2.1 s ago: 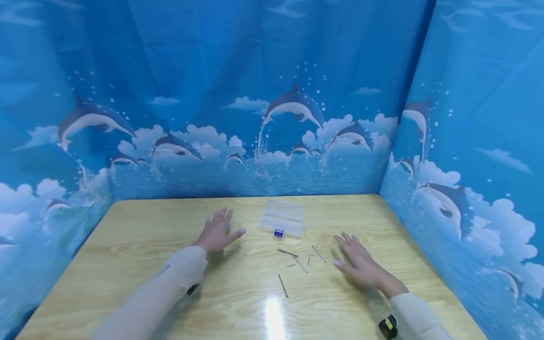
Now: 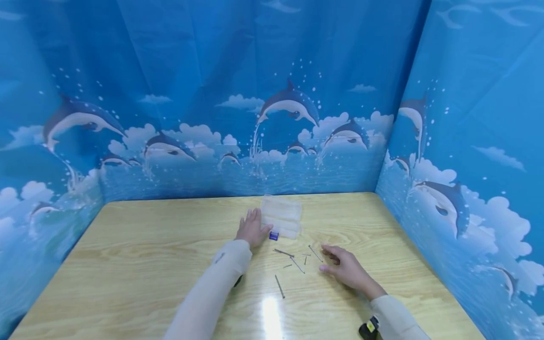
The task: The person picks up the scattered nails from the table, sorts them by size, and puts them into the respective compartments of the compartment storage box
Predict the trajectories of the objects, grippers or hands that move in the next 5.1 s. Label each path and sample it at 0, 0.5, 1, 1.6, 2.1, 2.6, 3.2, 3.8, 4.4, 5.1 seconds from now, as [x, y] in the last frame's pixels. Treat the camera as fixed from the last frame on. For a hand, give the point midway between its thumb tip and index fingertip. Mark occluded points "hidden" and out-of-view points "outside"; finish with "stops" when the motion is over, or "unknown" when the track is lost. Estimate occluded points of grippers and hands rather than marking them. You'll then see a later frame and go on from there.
long metal nail: [315, 253] [315, 253] [312, 254] [314, 253] [313, 242] [297, 226] [292, 215] [284, 214] [282, 219] [282, 220]
right hand: [320, 257] [318, 261] [320, 261] [322, 259] [321, 248] [305, 231] [299, 221] [291, 219] stops

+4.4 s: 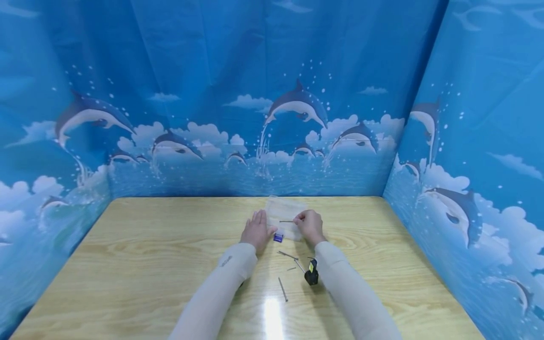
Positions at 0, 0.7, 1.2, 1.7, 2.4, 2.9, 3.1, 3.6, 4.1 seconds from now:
right hand: [294, 221] [294, 219] [295, 221] [299, 230] [307, 269] [304, 277] stops

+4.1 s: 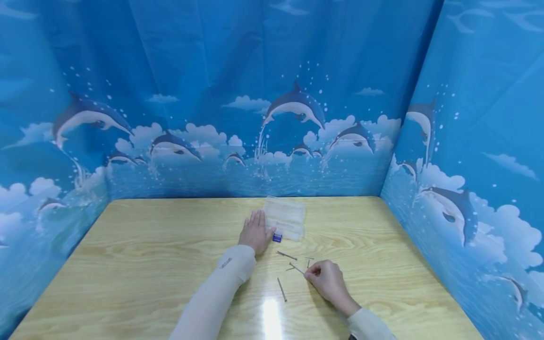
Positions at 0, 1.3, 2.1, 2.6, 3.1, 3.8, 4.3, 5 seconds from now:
long metal nail: [298, 269] [298, 255] [291, 220] [289, 216] [288, 217] [287, 219] stops
right hand: [305, 276] [306, 262] [298, 226] [296, 221] stops

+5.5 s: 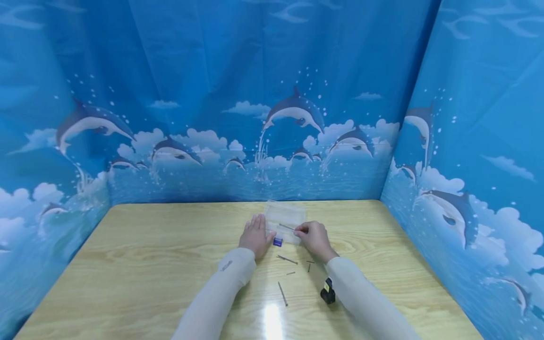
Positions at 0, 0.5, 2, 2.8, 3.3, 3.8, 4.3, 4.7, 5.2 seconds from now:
long metal nail: [289, 261] [289, 261] [289, 260] [291, 241] [290, 219] [289, 219] [287, 224] stops
right hand: [294, 232] [293, 251] [294, 263] [299, 246] [297, 225] [295, 223] stops

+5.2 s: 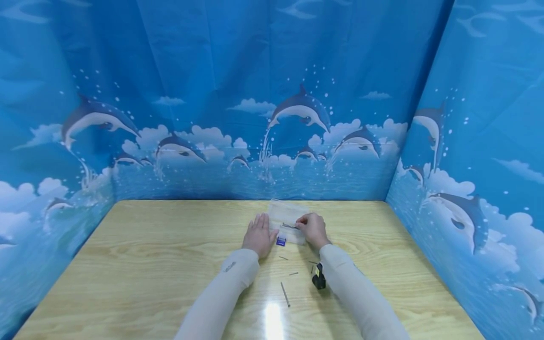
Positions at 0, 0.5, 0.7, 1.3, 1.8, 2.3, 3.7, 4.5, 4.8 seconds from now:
long metal nail: [285, 295] [285, 295] [285, 295] [285, 295] [285, 295] [285, 295] [280, 294] [294, 260] [299, 240]
right hand: [295, 224] [295, 224] [295, 226] [292, 254] [290, 284] [285, 304] [288, 305] [301, 266] [307, 244]

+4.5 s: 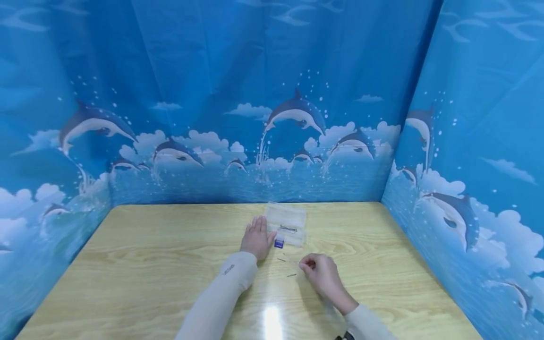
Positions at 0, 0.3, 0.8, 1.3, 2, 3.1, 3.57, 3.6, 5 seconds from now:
long metal nail: [292, 262] [297, 241] [295, 226] [289, 221] [288, 226] stops
right hand: [299, 267] [304, 245] [301, 231] [296, 224] [293, 226] [292, 225] [292, 226] [292, 226] [283, 261]

